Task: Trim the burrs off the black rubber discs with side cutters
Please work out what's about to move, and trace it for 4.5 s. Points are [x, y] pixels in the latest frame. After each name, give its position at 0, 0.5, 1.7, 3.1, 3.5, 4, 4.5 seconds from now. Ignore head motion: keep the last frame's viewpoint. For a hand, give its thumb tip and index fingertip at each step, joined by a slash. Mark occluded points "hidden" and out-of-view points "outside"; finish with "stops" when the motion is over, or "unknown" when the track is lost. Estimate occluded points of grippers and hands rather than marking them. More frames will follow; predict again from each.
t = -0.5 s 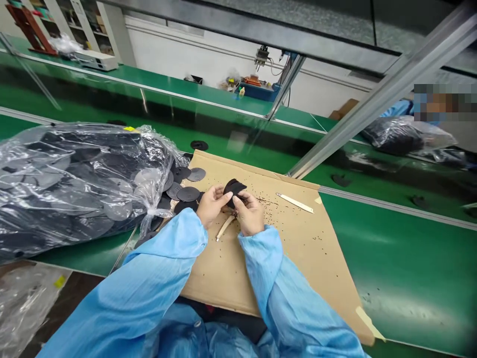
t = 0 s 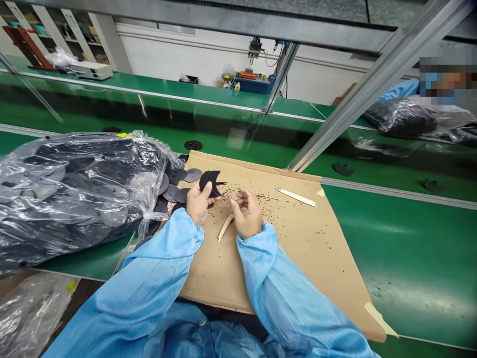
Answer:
stack of black rubber discs: [210, 183] [200, 181] [216, 188] [224, 196] [224, 197] [226, 202] [225, 197]
left hand: [214, 183]/[214, 183] [202, 178]/[203, 181] [218, 186]/[217, 186] [230, 199]/[226, 189] [230, 199]/[226, 192] [233, 203]/[231, 197] [229, 196]/[227, 190]
right hand: [230, 201]/[233, 191] [206, 214]/[207, 209] [235, 198]/[236, 205] [233, 198]/[233, 192] [234, 198]/[233, 192] [233, 200]/[236, 215] [227, 205]/[229, 201]

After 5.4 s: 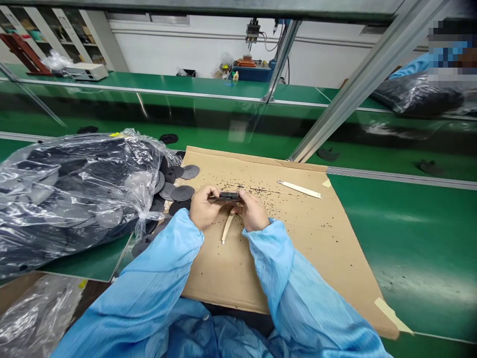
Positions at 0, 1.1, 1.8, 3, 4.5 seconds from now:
stack of black rubber discs: [226, 197] [208, 183] [209, 186] [213, 191] [208, 203]
cream-handled side cutters: [229, 221] [228, 224] [241, 200] [233, 203] [227, 212]
left hand: [224, 199]/[218, 196] [206, 178]/[207, 179] [207, 182]/[208, 186] [212, 188]/[212, 191] [217, 186]/[219, 188]
right hand: [238, 189]/[228, 191] [218, 217]/[226, 194] [239, 201]/[236, 189] [228, 204]/[229, 193] [222, 215]/[218, 205]

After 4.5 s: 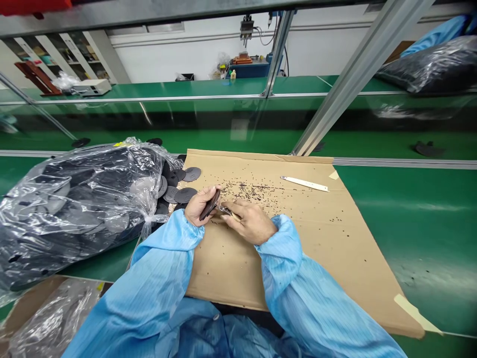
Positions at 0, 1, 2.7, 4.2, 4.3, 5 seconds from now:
stack of black rubber discs: [210, 204] [193, 201] [229, 148] [201, 148] stops
cream-handled side cutters: [229, 212] [246, 196] [238, 198] [246, 204] [246, 202] [278, 191]
left hand: [217, 187]/[220, 188] [208, 186]/[208, 194] [224, 179]/[223, 180] [233, 194]/[230, 192] [229, 190]/[226, 191] [202, 179]/[208, 187]
right hand: [224, 215]/[220, 205] [244, 187]/[239, 191] [239, 141]/[241, 139] [250, 202]/[249, 196] [252, 202]/[250, 195] [284, 191]/[284, 185]

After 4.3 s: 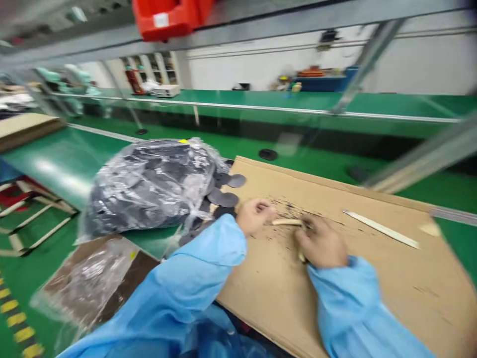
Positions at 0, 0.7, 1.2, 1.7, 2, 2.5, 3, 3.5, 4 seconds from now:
cream-handled side cutters: [298, 229] [347, 230] [442, 308] [470, 333] stops
left hand: [279, 210]/[274, 209] [254, 191]/[257, 200] [263, 205]/[261, 210] [258, 291]/[252, 244] [276, 284]/[260, 236] [306, 258]/[282, 215] [301, 239]/[285, 208] [273, 320]/[259, 261] [279, 292]/[268, 251]
right hand: [302, 230]/[300, 221] [351, 232]/[352, 224] [427, 302]/[440, 292] [323, 276]/[344, 256] [333, 235]/[365, 233] [331, 254]/[334, 238] [365, 290]/[378, 266] [290, 246]/[313, 233] [314, 226]/[334, 216]

